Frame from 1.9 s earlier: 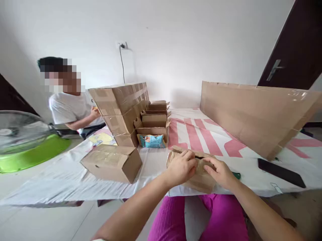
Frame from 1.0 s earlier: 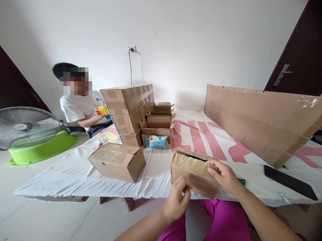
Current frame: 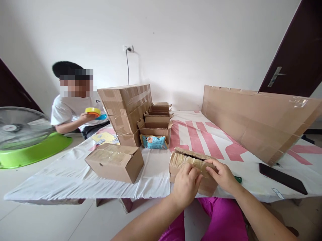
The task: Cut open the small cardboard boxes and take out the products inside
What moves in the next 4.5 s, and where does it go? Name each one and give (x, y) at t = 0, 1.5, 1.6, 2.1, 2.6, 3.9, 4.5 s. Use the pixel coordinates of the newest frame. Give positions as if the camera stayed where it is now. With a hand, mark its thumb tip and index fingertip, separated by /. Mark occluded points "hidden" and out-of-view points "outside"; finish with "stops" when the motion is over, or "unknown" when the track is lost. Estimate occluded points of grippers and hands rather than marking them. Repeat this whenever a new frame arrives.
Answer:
left hand: (199, 174)/(199, 175) (189, 164)/(192, 167) (194, 167)/(195, 170) (197, 170)/(198, 171) (194, 164)/(196, 166) (179, 168)/(185, 162) (164, 161)/(166, 163)

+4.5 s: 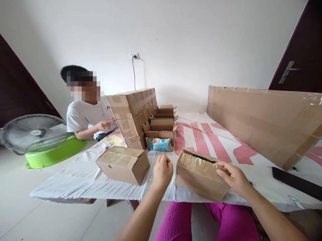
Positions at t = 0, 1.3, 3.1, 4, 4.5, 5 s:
small taped cardboard box: (201, 174) (199, 174) (200, 176) (198, 185) (198, 185) (201, 171)
left hand: (169, 163)/(171, 165) (196, 215)/(191, 222) (175, 179)/(179, 190) (183, 176)/(186, 177) (186, 182)/(189, 158) (183, 152)/(186, 150)
right hand: (216, 169)/(213, 166) (203, 200)/(195, 195) unknown

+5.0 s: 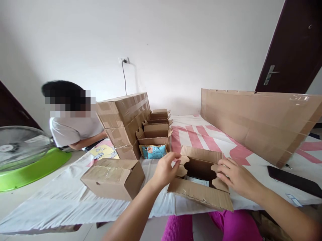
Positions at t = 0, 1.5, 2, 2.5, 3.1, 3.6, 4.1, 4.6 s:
small taped cardboard box: (200, 179) hidden (202, 183) (167, 156) (170, 156) (170, 156) (165, 153) (162, 148)
green and white drink carton: (197, 181) (194, 181) (193, 185) (209, 151) (212, 184) (209, 158) (188, 166) (189, 167)
right hand: (217, 172)/(215, 172) (212, 186)/(200, 179) (195, 183)/(194, 179) (209, 158)/(208, 149) (217, 191)/(215, 175) (211, 158)/(210, 148) (192, 162)/(192, 156) (193, 164)/(193, 159)

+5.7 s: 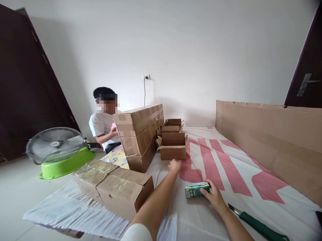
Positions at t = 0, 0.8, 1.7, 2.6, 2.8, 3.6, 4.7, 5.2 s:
small taped cardboard box: (125, 193) (125, 193) (125, 193) (125, 193) (125, 193) (172, 196) (199, 206) (203, 206)
green and white drink carton: (197, 190) (164, 162) (164, 160) (165, 152) stops
green utility knife: (257, 225) (257, 225) (257, 225) (257, 225) (257, 225) (257, 225) (187, 189) (213, 193)
left hand: (182, 161)/(179, 160) (186, 158)/(184, 155) (172, 159)/(167, 158) (178, 160)/(174, 158) (195, 186)/(190, 178) (144, 199)/(144, 193) (177, 217)/(179, 200) (177, 217)/(178, 201)
right hand: (202, 188)/(204, 180) (206, 183)/(207, 181) (205, 186)/(204, 184) (204, 187)/(204, 186) (204, 188)/(204, 187) (186, 206)/(188, 186) (196, 192)/(188, 184) (223, 198)/(215, 190)

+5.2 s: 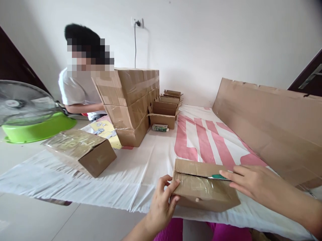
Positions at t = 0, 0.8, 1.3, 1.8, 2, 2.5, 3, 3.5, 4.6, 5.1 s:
small taped cardboard box: (204, 185) (207, 188) (203, 192) (202, 197) (202, 202) (197, 195) (196, 192) (199, 188) (198, 186) (201, 183)
green utility knife: (219, 177) (244, 196) (260, 212) stops
left hand: (176, 195)/(178, 181) (176, 189)/(179, 180) (175, 191)/(178, 183) (173, 193)/(178, 192) (173, 195)/(180, 192) (160, 189)/(165, 186) (185, 194)/(182, 183) (173, 190)/(173, 179) (159, 177)/(161, 179) outside
right hand: (230, 183)/(220, 174) (239, 193)/(237, 184) (217, 196)/(211, 186) (223, 197)/(219, 184) (222, 220)/(221, 228) (211, 206)/(212, 203) (210, 207)/(213, 205) (209, 205)/(213, 202) (208, 202)/(210, 196) outside

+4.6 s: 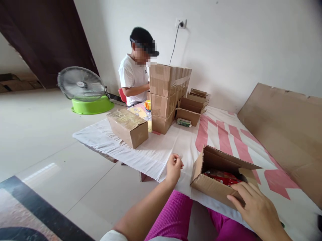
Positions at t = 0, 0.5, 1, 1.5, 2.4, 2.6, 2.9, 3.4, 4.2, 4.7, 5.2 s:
small taped cardboard box: (223, 177) (226, 175) (226, 175) (226, 175) (226, 177) (227, 179) (227, 182) (230, 183) (195, 139) stops
red snack packet: (223, 178) (223, 178) (223, 178) (223, 178) (223, 178) (223, 178) (223, 178) (221, 183) (230, 197) (241, 201) (251, 148)
left hand: (186, 161)/(188, 162) (212, 217)/(221, 226) unknown
right hand: (231, 193)/(233, 189) (229, 222)/(223, 228) outside outside (219, 191)/(222, 169) (240, 186)/(246, 166) (241, 188)/(242, 173) (241, 185)/(233, 188) (250, 208)/(243, 205) (261, 212)/(259, 201) (279, 152)/(267, 153)

